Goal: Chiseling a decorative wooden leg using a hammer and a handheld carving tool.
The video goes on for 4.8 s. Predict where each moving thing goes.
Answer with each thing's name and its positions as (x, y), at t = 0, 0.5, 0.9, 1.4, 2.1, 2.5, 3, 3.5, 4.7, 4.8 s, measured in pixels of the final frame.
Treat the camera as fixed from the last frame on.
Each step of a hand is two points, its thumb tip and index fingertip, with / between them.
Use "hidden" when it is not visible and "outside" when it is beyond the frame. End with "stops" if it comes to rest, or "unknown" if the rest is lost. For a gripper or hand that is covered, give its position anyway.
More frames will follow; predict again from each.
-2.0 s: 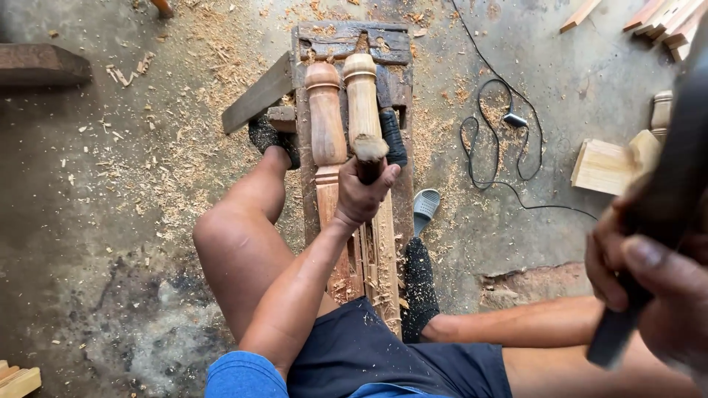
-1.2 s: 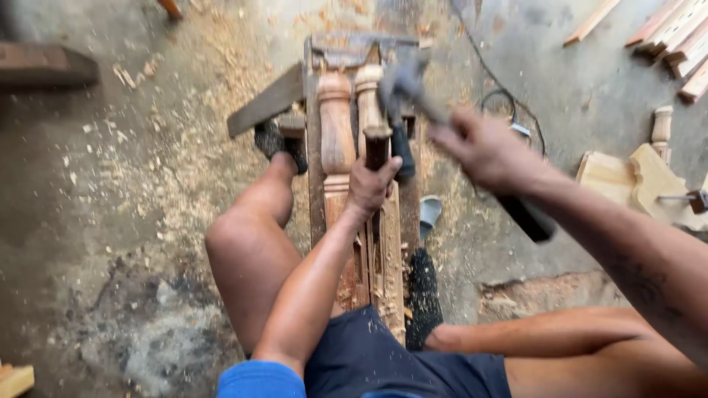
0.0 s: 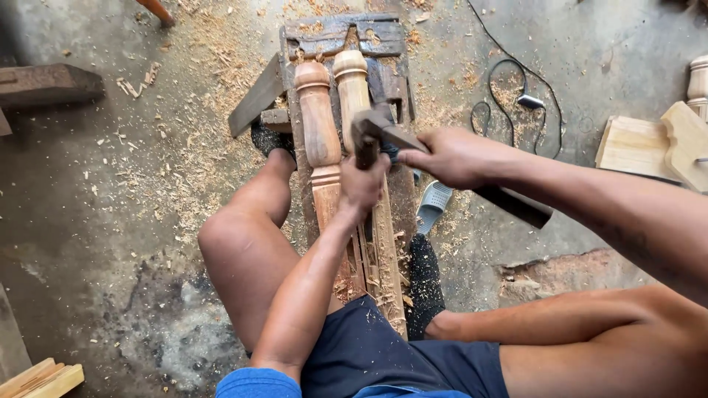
claw hammer with dark wooden handle: (437, 158) (448, 169) (516, 137) (509, 129) (477, 166) (452, 161) (456, 164) (455, 170) (533, 237) (530, 234)
chisel with brown wooden handle: (365, 171) (376, 189) (365, 189) (381, 182) (376, 172) (373, 170) (377, 173) (381, 178) (365, 201) (367, 204)
left hand: (386, 158)/(382, 164) (397, 183)/(390, 196) (398, 172)/(390, 183) (412, 163)/(401, 187) (405, 151)/(398, 158) (397, 151)/(391, 164) (398, 155)/(390, 166) (400, 163)/(395, 175) (393, 179)/(390, 189) (395, 180)/(392, 188)
right hand: (401, 156)/(421, 159) (415, 165)/(435, 172) (469, 133)/(500, 151) (471, 127)/(490, 140) (441, 168)/(466, 172) (416, 154)/(429, 151) (411, 154)/(430, 157) (413, 165)/(427, 158) (510, 234)/(510, 245) (507, 235)/(498, 215)

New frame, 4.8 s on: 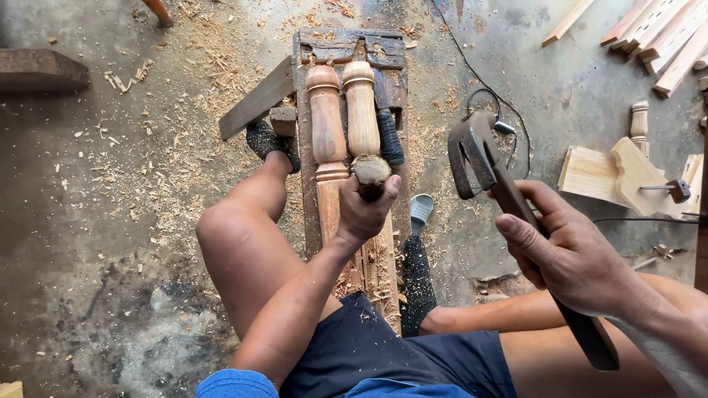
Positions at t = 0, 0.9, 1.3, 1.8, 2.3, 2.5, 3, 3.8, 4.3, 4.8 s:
claw hammer with dark wooden handle: (525, 223) (449, 214) (455, 147) (448, 180) (440, 196) (467, 221) (539, 223) (641, 172) (605, 177) (581, 145)
chisel with brown wooden handle: (368, 198) (374, 207) (373, 182) (374, 176) (370, 190) (402, 308) (381, 195) (383, 189) (398, 200) (391, 185)
left hand: (397, 176)/(392, 184) (404, 186)/(395, 193) (394, 170)/(387, 184) (396, 167)/(390, 177) (388, 168)/(387, 175) (415, 326)/(419, 319) (412, 178)/(403, 189) (412, 171)/(403, 185) (427, 184)/(418, 186) (419, 173)/(412, 179)
right hand: (506, 223)/(495, 208) (426, 198)/(442, 189) (434, 138)/(437, 131) (415, 149)/(429, 146) (407, 181)/(426, 187) (434, 212)/(454, 220) (509, 208)/(514, 227) (619, 208)/(598, 192) (579, 193)/(576, 182) (539, 150)/(535, 153)

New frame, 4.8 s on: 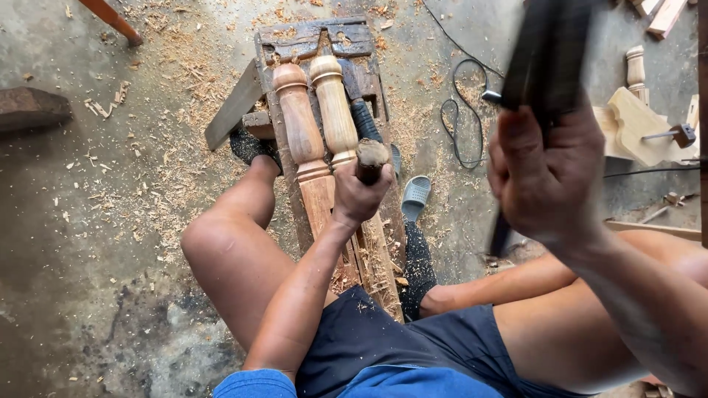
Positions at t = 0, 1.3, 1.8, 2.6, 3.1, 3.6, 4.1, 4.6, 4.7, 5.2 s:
claw hammer with dark wooden handle: (531, 122) (431, 131) (428, 124) (463, 176) (482, 136) (445, 89) (434, 77) (426, 91) (415, 183) (521, 302)
chisel with brown wooden handle: (365, 182) (355, 169) (354, 171) (345, 202) (353, 203) (347, 174) (350, 164) (355, 171) (352, 182) (399, 275)
left hand: (391, 167)/(386, 173) (373, 154)/(371, 160) (370, 158)/(369, 165) (369, 176)/(366, 185) (374, 181)/(370, 176) (368, 156)/(359, 164) (366, 148)/(364, 155) (371, 158)/(369, 169) (369, 158)/(366, 173) (417, 300)/(418, 278)
right hand: (488, 132)/(489, 135) (391, 129)/(414, 139) (390, 120)/(413, 132) (428, 164)/(450, 181) (452, 178)/(459, 171) (419, 87)/(424, 98) (408, 62)/(412, 73) (407, 81)/(412, 91) (387, 174)/(408, 181) (517, 279)/(502, 293)

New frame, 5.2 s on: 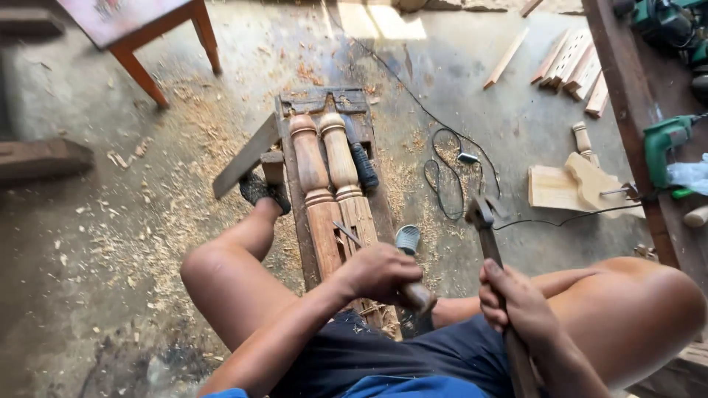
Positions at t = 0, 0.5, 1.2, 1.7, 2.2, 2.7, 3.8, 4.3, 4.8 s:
claw hammer with dark wooden handle: (500, 285) (460, 331) (464, 290) (463, 273) (476, 287) (487, 309) (410, 310) (466, 324) (463, 330)
chisel with brown wooden handle: (393, 279) (439, 327) (457, 294) (463, 282) (477, 310) (491, 318) (396, 310) (406, 300) (399, 305)
left hand: (411, 302)/(410, 280) (468, 333)/(490, 349) (391, 259)/(344, 222) (398, 264)/(360, 223) (398, 224)/(355, 200) (381, 238)/(369, 210) (424, 337)/(443, 327) (406, 314)/(433, 310) (408, 336)/(426, 317)
right hand: (493, 264)/(483, 280) (469, 299)/(445, 313) (463, 272)/(449, 277) (465, 256)/(453, 259) (479, 278)/(466, 277) (504, 297)/(489, 295) (409, 286)/(393, 288) (463, 307)/(451, 310) (457, 320)/(444, 320)

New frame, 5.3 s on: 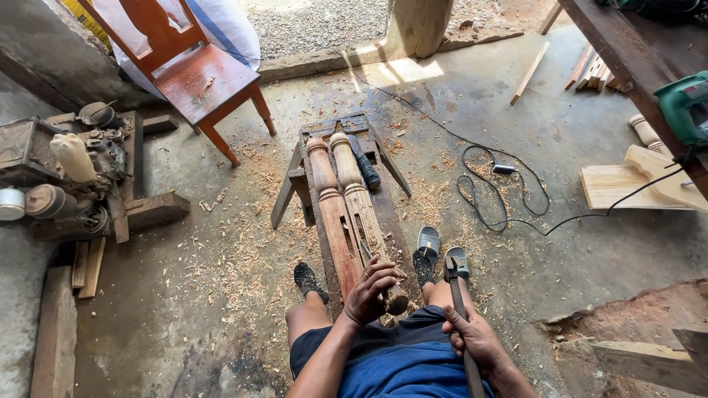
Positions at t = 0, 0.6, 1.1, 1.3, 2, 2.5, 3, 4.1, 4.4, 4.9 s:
claw hammer with dark wooden handle: (461, 321) (457, 322) (446, 307) (442, 308) (440, 357) (443, 357) (419, 328) (434, 314) (440, 320) (431, 345)
chisel with brown wooden handle: (384, 284) (372, 279) (380, 284) (379, 284) (378, 278) (378, 275) (377, 279) (372, 270) (355, 231) (377, 283)
left hand: (396, 292)/(397, 278) (396, 285)/(381, 268) (404, 285)/(391, 271) (400, 286)/(389, 277) (395, 288)/(391, 281) (391, 287)/(390, 279) (387, 287)/(390, 280) (384, 278)/(387, 272) (372, 225)/(373, 219) (383, 278)/(386, 277)
right hand: (448, 306)/(446, 316) (443, 306)/(441, 319) (436, 308)/(438, 316) (431, 308)/(433, 305) (442, 366)/(437, 349) (424, 364)/(434, 343) (412, 338)/(424, 328) (425, 315)/(434, 305) (426, 325)/(435, 319) (427, 344)/(427, 335)

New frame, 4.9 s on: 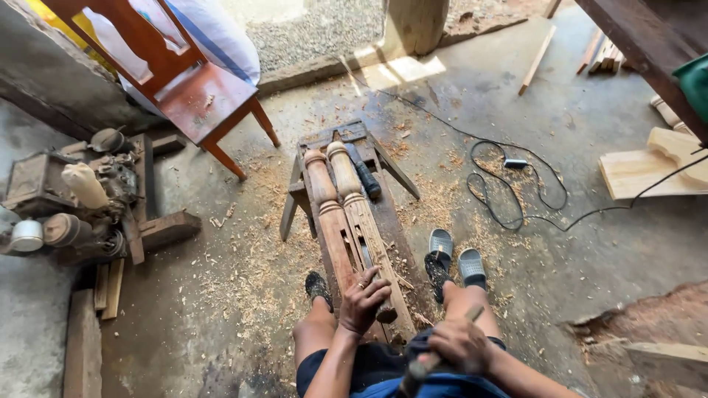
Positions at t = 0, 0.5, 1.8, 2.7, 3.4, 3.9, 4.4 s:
claw hammer with dark wooden handle: (437, 354) (431, 321) (470, 344) (473, 338) (475, 299) (379, 179) (395, 195)
chisel with brown wooden handle: (378, 293) (377, 292) (326, 218) (339, 213) (360, 214) (357, 212) (353, 222)
left hand: (384, 288)/(386, 286) (381, 288)/(385, 283) (337, 200)/(330, 197) (334, 203)/(357, 198) (380, 197)/(373, 201) (364, 192)/(367, 201) (364, 208)/(365, 216)
right hand: (433, 353)/(432, 344) (429, 317)/(429, 312) (459, 348)/(469, 342) (461, 342)/(483, 347) (463, 309)/(476, 312) (378, 187)/(382, 181) (385, 204)/(392, 197)

